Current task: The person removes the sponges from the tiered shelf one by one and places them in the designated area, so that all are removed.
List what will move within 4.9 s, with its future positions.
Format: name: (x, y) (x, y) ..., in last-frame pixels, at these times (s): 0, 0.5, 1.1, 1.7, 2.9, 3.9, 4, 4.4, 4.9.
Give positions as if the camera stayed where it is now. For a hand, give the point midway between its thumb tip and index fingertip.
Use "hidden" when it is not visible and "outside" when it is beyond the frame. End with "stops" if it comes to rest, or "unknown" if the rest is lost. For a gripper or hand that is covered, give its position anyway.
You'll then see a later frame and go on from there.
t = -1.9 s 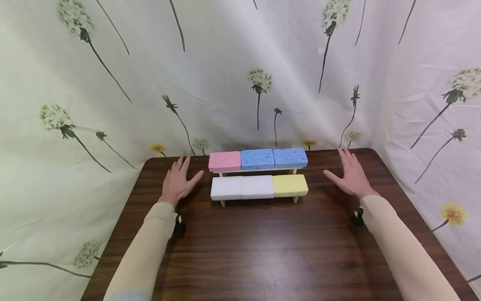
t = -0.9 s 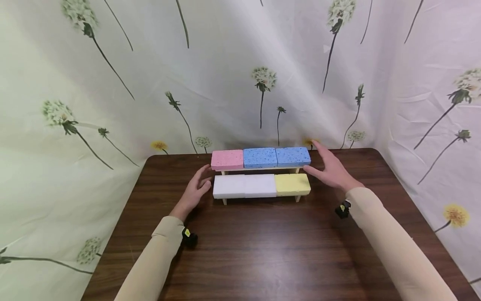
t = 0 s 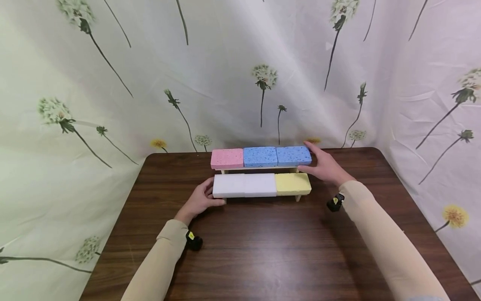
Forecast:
blue sponge: (294, 156) (294, 156) (298, 155) (305, 155) (321, 158) (319, 169) (319, 170) (316, 173) (314, 174)
right hand: (291, 154) (291, 155) (295, 155) (303, 155) (320, 157) (318, 167) (317, 167) (315, 171) (313, 172)

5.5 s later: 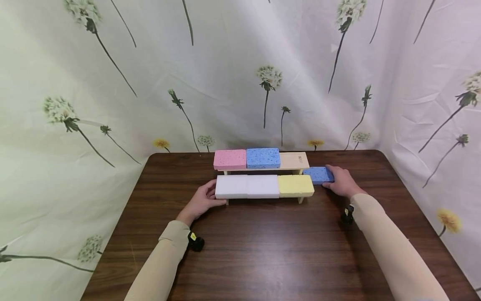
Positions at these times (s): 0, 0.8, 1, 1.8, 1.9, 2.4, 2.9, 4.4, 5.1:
blue sponge: (263, 158) (263, 158) (263, 158) (263, 158) (263, 158) (263, 158) (263, 158) (268, 157) (280, 157)
right hand: (315, 174) (315, 170) (314, 166) (294, 156) (291, 156) (277, 158) (268, 158) (269, 157) (281, 157)

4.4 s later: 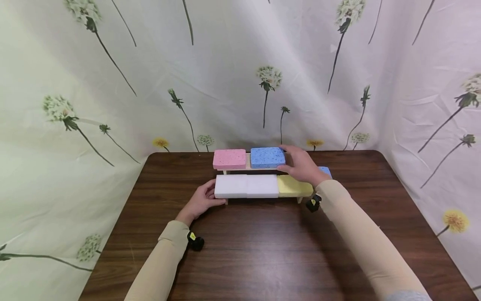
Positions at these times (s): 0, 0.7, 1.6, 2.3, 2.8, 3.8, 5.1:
blue sponge: (268, 157) (279, 157) (294, 157) (307, 156) (315, 157) (326, 158) (345, 169)
right hand: (269, 157) (280, 157) (295, 157) (307, 156) (317, 158) (327, 157) (346, 169)

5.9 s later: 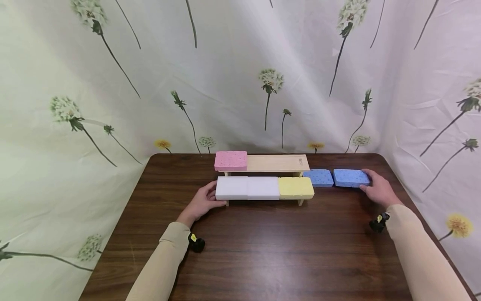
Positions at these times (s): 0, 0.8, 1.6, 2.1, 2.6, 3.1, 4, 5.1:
right hand: (351, 177) (349, 180) (349, 178) (348, 178) (343, 174) (329, 167) (293, 157) (252, 158)

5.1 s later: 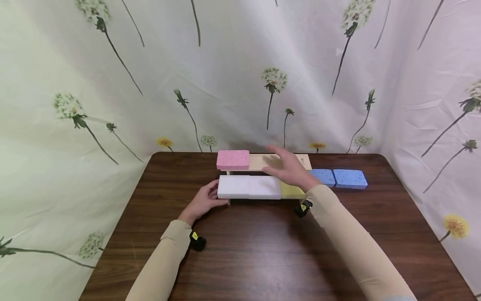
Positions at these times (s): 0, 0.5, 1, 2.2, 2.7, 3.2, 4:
pink sponge: (233, 160) (233, 160) (233, 160) (233, 160) (235, 160) (241, 161) (259, 160)
right hand: (254, 157) (242, 159) (236, 159) (234, 159) (236, 159) (242, 161) (260, 160)

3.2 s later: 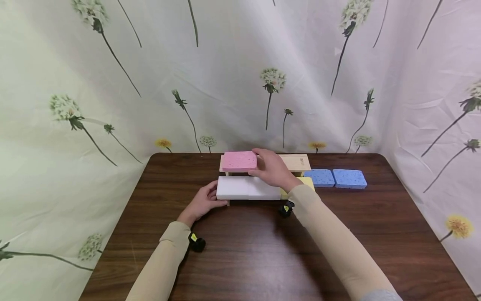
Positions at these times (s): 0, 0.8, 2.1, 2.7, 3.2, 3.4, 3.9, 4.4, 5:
pink sponge: (240, 161) (258, 161) (291, 160) (306, 161) (316, 163) (320, 164) (327, 167) (333, 172) (336, 182)
right hand: (241, 161) (259, 161) (293, 161) (307, 162) (318, 165) (321, 167) (329, 170) (334, 174) (336, 185)

